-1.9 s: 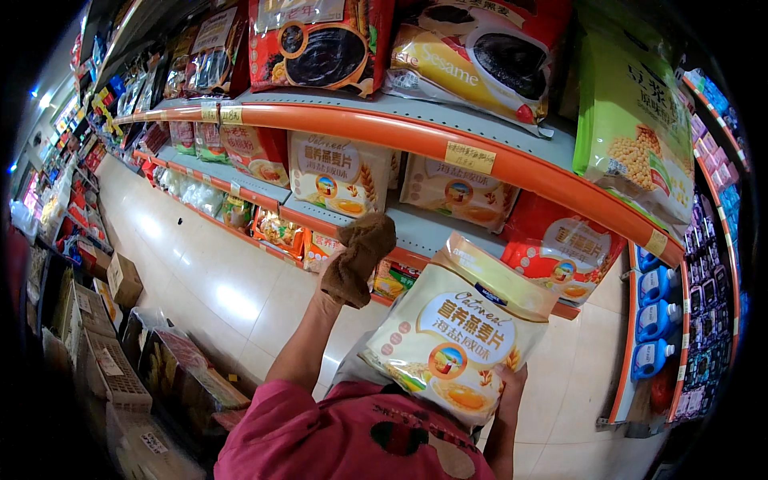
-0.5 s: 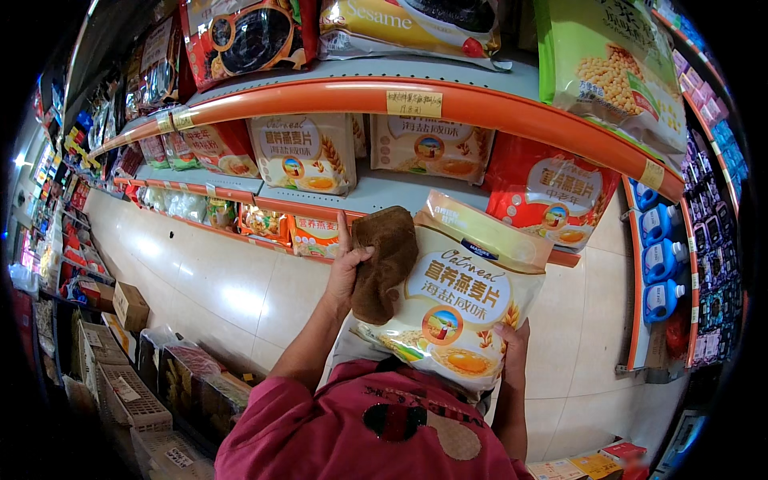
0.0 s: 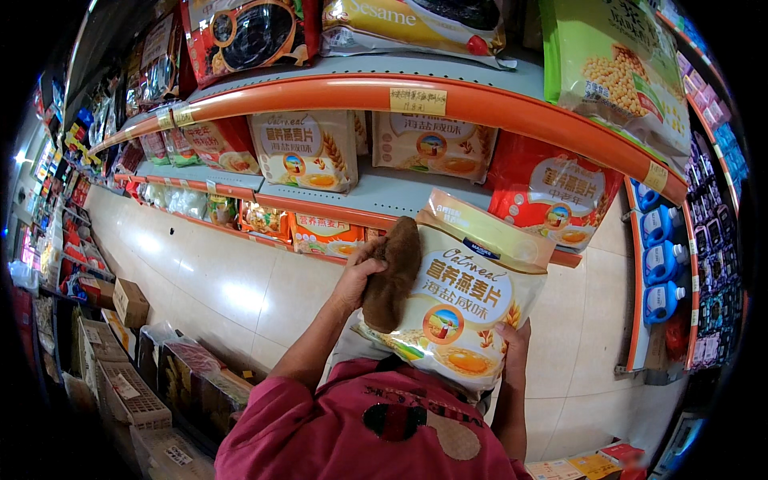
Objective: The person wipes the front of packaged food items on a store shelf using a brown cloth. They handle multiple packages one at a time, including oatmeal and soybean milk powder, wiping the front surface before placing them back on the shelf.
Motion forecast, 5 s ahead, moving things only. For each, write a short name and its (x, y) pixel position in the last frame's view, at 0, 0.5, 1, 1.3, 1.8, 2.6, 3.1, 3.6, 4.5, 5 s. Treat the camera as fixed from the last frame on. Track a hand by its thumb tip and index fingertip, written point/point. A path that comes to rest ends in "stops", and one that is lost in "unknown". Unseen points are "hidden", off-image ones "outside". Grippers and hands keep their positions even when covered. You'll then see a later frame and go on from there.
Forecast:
brown cloth: (394, 274) (400, 280) (402, 283) (414, 281) (407, 291) (461, 319) (391, 250) (442, 254) (379, 265) (379, 267)
cream oatmeal bag: (456, 299) (457, 299) (457, 299) (457, 299) (456, 299) (449, 294) (447, 294) (448, 295) (450, 290) (445, 287)
left hand: (383, 264)/(389, 239) (409, 303)/(391, 258) (406, 301)/(394, 277) (410, 300)/(407, 278) (407, 298)/(400, 269) (439, 339)/(459, 310) (392, 261)/(386, 231) (431, 267)/(432, 240) (377, 257)/(385, 245) (381, 259)/(382, 242)
right hand: (500, 327)/(508, 300) (499, 327)/(509, 299) (499, 326)/(509, 300) (498, 327)/(509, 299) (497, 326)/(508, 301) (494, 322)/(505, 301) (489, 321)/(498, 296) (488, 321)/(495, 293) (494, 315)/(499, 290) (491, 308)/(496, 283)

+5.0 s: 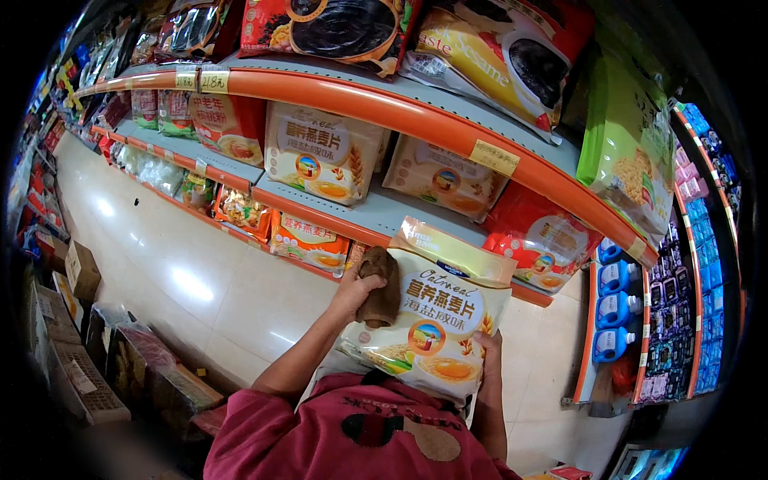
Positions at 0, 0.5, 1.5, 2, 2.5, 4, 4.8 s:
brown cloth: (379, 287) (385, 289) (347, 300) (342, 304) (333, 290) (464, 338) (352, 275)
cream oatmeal bag: (432, 312) (432, 311) (434, 304) (433, 311) (435, 308) (435, 295) (440, 293)
left hand: (384, 280)/(383, 262) (390, 282)/(385, 260) (344, 302)/(345, 269) (337, 304)/(341, 272) (336, 298)/(327, 260) (442, 352)/(452, 332) (354, 272)/(334, 250)
right hand: (475, 335)/(478, 313) (472, 334)/(476, 310) (476, 353)/(506, 310) (475, 334)/(512, 293) (475, 331)/(510, 291) (487, 327)/(518, 294) (490, 321)/(519, 287)

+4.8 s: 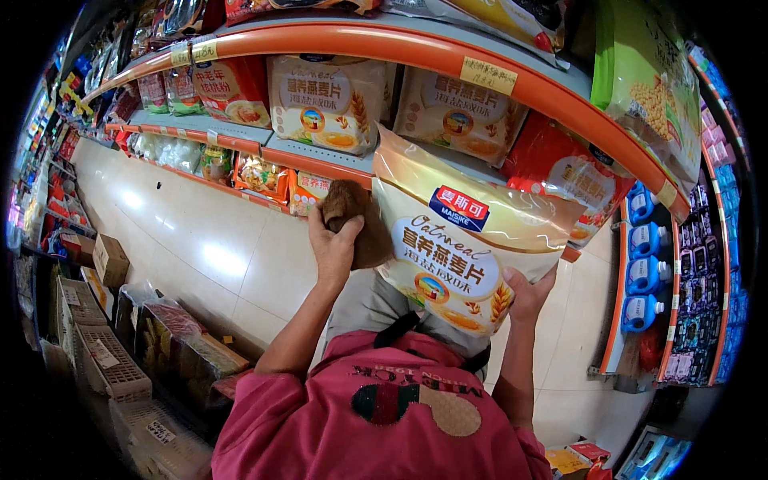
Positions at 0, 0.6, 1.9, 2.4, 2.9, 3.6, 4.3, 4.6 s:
brown cloth: (359, 223) (452, 322) (364, 214) (364, 260) (361, 240) (375, 234) (376, 240) (377, 244)
left hand: (360, 219)/(339, 199) (428, 324)/(450, 314) (365, 209)/(349, 187) (362, 258)/(362, 235) (362, 237)/(355, 201) (369, 227)/(387, 201) (371, 236)/(387, 209) (372, 238)/(388, 211)

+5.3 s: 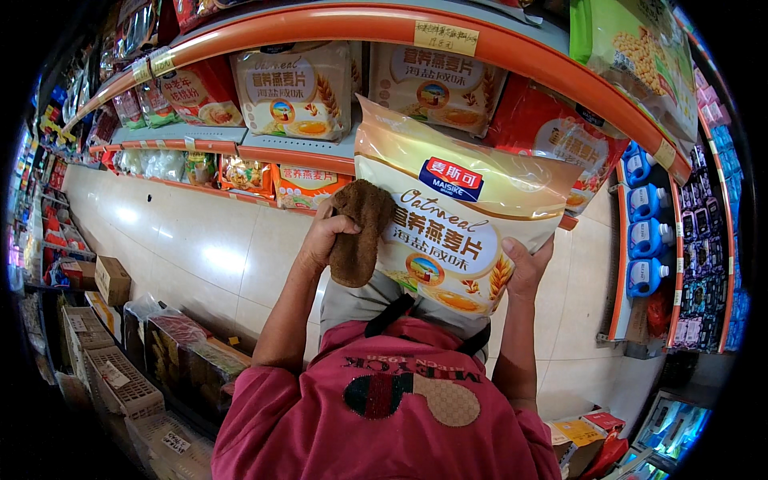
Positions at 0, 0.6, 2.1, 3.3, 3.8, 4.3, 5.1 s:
brown cloth: (359, 230) (357, 231) (300, 273) (248, 249) (326, 278) hidden hidden
cream oatmeal bag: (448, 215) (442, 215) (411, 235) (402, 250) (412, 263) (405, 281) (401, 289)
left hand: (353, 227)/(367, 196) (351, 228)/(365, 196) (297, 264)/(302, 245) (244, 245)/(233, 228) (336, 235)/(329, 221) (340, 253)/(333, 240) (341, 256)/(334, 243)
right hand: (506, 240)/(534, 206) (503, 238)/(530, 204) (472, 272)/(504, 225) (472, 269)/(503, 233) (488, 264)/(509, 246) (486, 280)/(507, 256) (485, 292)/(506, 264)

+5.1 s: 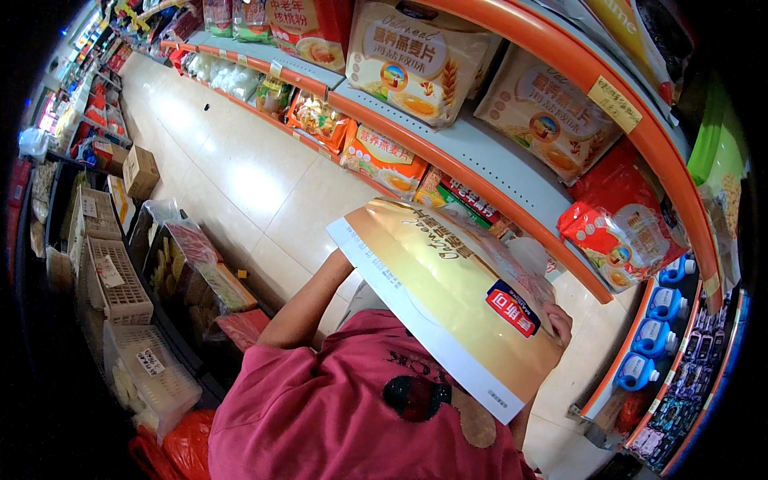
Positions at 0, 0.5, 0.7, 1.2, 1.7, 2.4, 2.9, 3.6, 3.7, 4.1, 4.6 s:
brown cloth: hidden hidden hidden hidden hidden hidden (402, 224) (445, 144) (453, 130) (458, 120) (451, 132)
cream oatmeal bag: (451, 300) (452, 302) (453, 301) (452, 301) (452, 300) (456, 294) (514, 237) (559, 174) (560, 164) (547, 147) (531, 146)
left hand: (393, 239)/(389, 223) (392, 240)/(389, 224) (392, 241)/(388, 225) (392, 241)/(388, 224) (392, 240)/(388, 223) (385, 238)/(382, 220) (410, 207)/(421, 191) (466, 125)/(468, 118) (476, 110)/(478, 103) (482, 97)/(478, 81) (464, 110)/(462, 89)
right hand: (525, 334)/(552, 316) (525, 332)/(552, 316) (524, 332)/(555, 316) (530, 333)/(552, 316) (524, 331)/(552, 318) (513, 316)/(552, 299) (535, 283)/(568, 261) (582, 204)/(587, 197) (585, 194)/(591, 187) (577, 163)/(588, 161) (567, 157)/(571, 154)

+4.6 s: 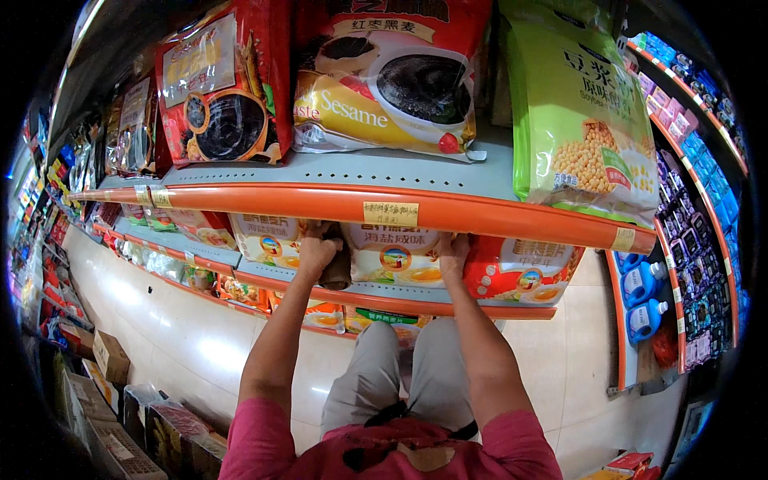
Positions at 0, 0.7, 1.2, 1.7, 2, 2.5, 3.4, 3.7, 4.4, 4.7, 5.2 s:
brown cloth: (337, 265) (402, 339) (472, 282) (451, 268) (468, 269) (387, 349) (324, 365) (313, 356) (424, 387) (374, 364) (350, 332)
red oatmeal bag: (522, 269) (522, 269) (536, 268) (520, 265) (544, 270) (494, 352) (416, 362) (417, 365) (414, 358) stops
left hand: (338, 242)/(331, 224) (407, 332)/(403, 303) (484, 271)/(473, 243) (453, 260)/(456, 246) (471, 254)/(479, 250) (388, 338)/(410, 322) (314, 353)/(336, 343) (301, 344)/(316, 329) (403, 398)/(422, 381) (365, 368)/(369, 345) (349, 335)/(347, 314)
right hand: (443, 228)/(448, 221) (508, 319)/(515, 311) (557, 269)/(566, 273) (549, 250)/(545, 247) (566, 253)/(561, 258) (521, 356)/(512, 344) (437, 356)/(439, 338) (439, 355)/(438, 340) (439, 351)/(439, 339) (447, 358)/(451, 339) (459, 356)/(462, 335)

